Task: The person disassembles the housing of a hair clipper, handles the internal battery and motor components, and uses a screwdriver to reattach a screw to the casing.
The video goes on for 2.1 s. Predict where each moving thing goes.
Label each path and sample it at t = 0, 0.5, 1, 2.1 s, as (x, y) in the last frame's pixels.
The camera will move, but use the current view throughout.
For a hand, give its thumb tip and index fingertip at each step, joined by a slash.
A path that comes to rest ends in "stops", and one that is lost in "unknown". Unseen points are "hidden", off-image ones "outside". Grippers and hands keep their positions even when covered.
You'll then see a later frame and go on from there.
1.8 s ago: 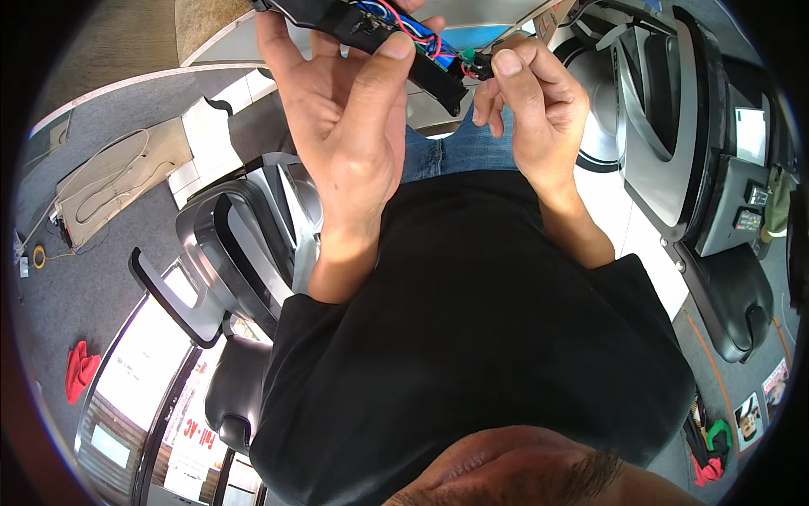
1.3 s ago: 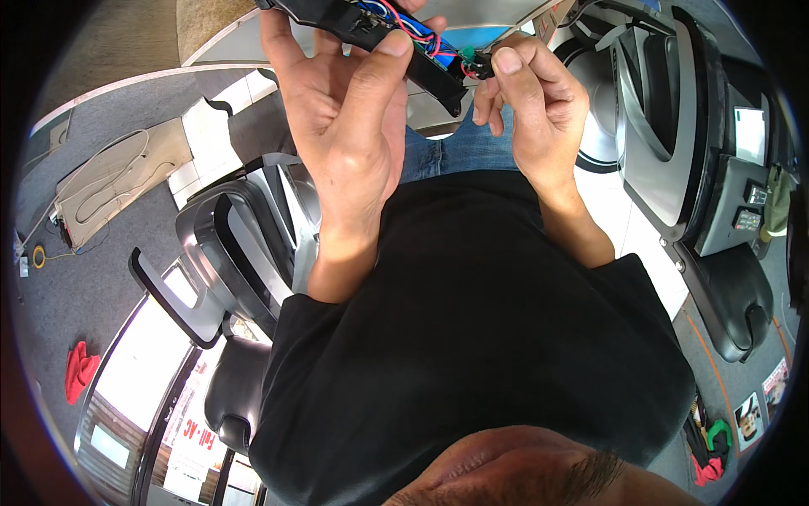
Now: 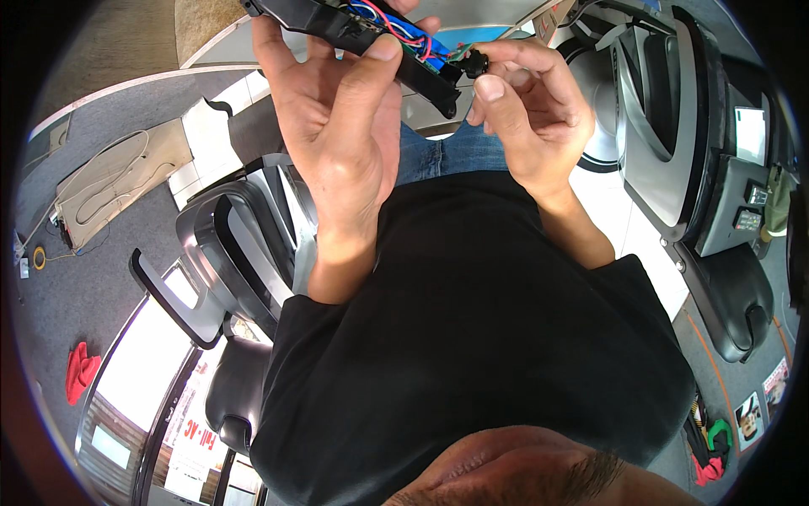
right hand: (470, 84)/(478, 52) (463, 90)/(477, 53) (463, 88)/(476, 55) (457, 96)/(470, 64)

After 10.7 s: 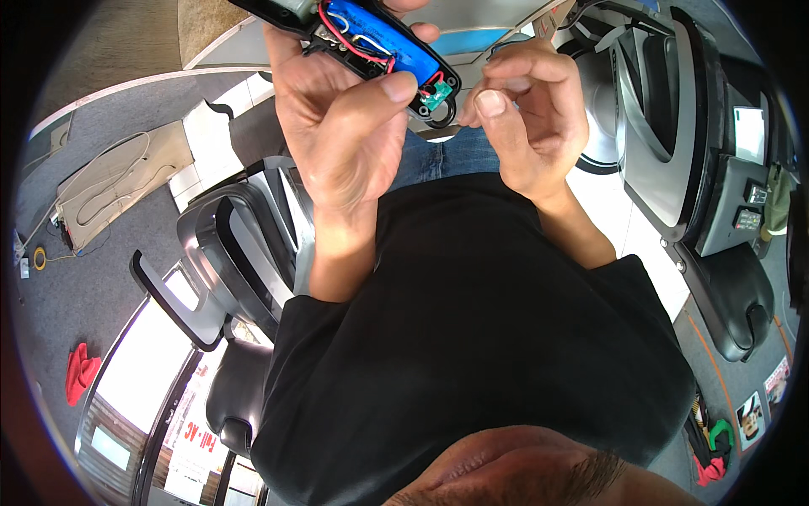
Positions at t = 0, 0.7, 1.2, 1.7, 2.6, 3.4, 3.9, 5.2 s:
open black hair clipper body with blue battery: (351, 30) outside outside outside outside outside stops
left hand: (410, 79)/outside (156, 14)/outside outside outside outside unknown
right hand: (473, 96)/(496, 73) (508, 20)/(509, 12) outside outside outside outside outside unknown

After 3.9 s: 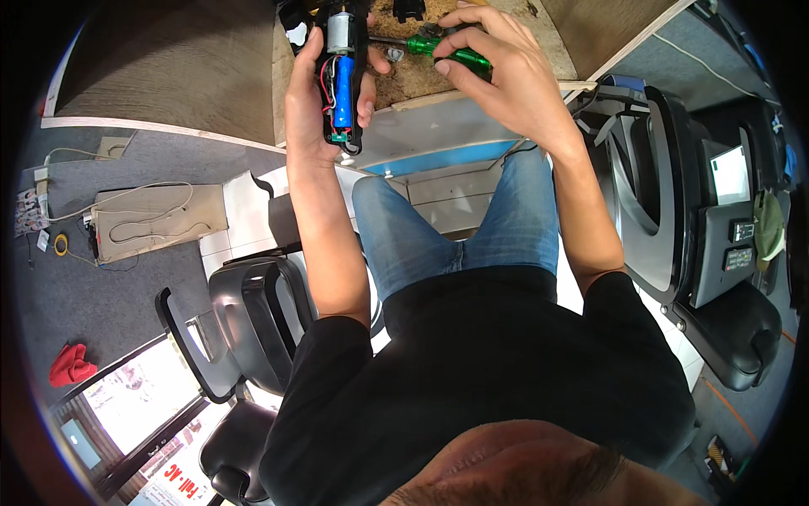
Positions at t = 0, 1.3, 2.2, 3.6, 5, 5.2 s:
left hand: (313, 34)/(374, 19) (315, 37)/(374, 23) (315, 34)/(375, 22) (316, 34)/(379, 38) unknown
right hand: (452, 71)/(451, 58) (476, 37)/(482, 4) (454, 22)/outside (434, 31)/(445, 15) (463, 8)/outside (462, 8)/(463, 1)

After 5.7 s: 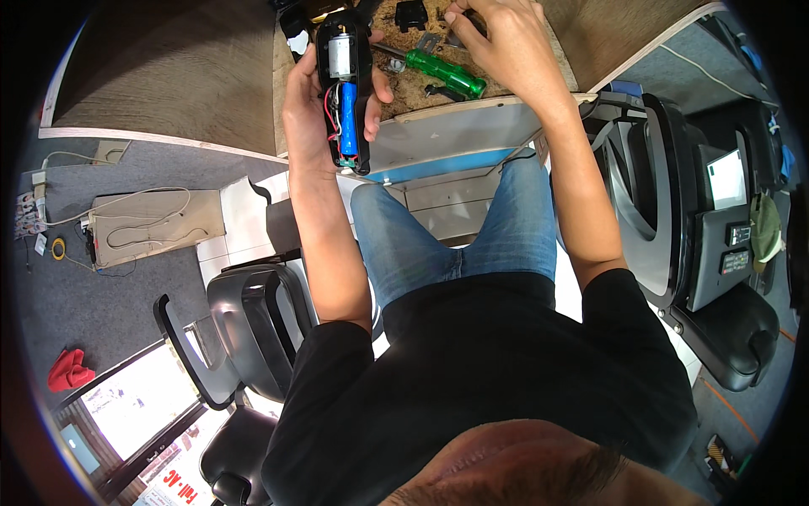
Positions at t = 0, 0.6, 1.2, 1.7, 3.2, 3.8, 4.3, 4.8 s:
open black hair clipper body with blue battery: (344, 89) (349, 83) (356, 80) (347, 84) (387, 205) (394, 220) (385, 178) (327, 89)
left hand: (307, 48)/(379, 33) (305, 52)/(367, 42) (314, 50)/(367, 37) (294, 45)/(363, 42) (350, 170)/(389, 172) (363, 189)/(396, 186) (329, 142)/(410, 160) (270, 58)/(348, 67)
right hand: (462, 18)/(468, 9) (465, 19)/(468, 11) (463, 20)/(467, 11) (461, 19)/(468, 11) outside outside outside (529, 14)/(556, 7)

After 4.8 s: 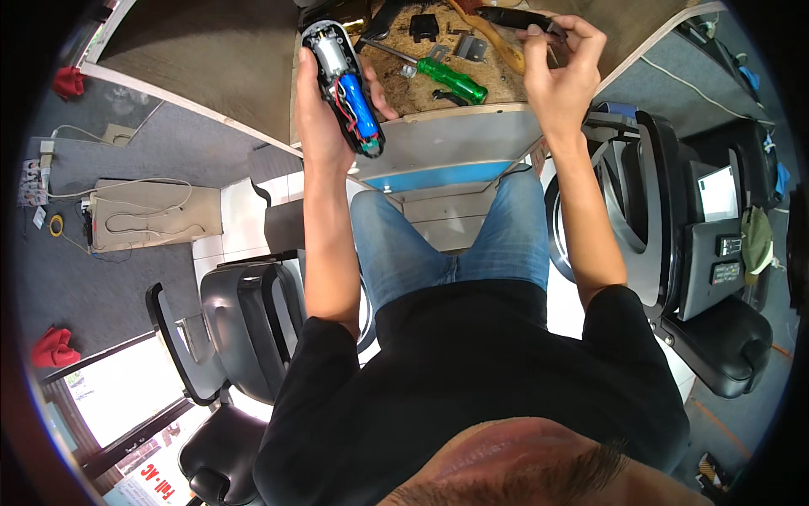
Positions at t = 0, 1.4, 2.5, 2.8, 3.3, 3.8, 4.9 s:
open black hair clipper body with blue battery: (344, 87) (350, 77) (353, 77) (354, 78) (359, 81) stops
dark glossy clipper housing cover: (518, 19) (503, 39) stops
small black plastic motor cover: (423, 27) (423, 27) (424, 27) (402, 31) (350, 43) stops
left hand: (295, 53)/(364, 69) (312, 38)/(367, 55) (298, 42)/(370, 52) (299, 41)/(372, 56) (312, 39)/(378, 62) (329, 35)/(377, 59) (325, 44)/(380, 64)
right hand: (531, 31)/(556, 25) (495, 60)/(483, 6) (433, 38)/(421, 15) (381, 25)/outside (371, 57)/(358, 25) (379, 63)/(369, 35) (384, 52)/(377, 33)

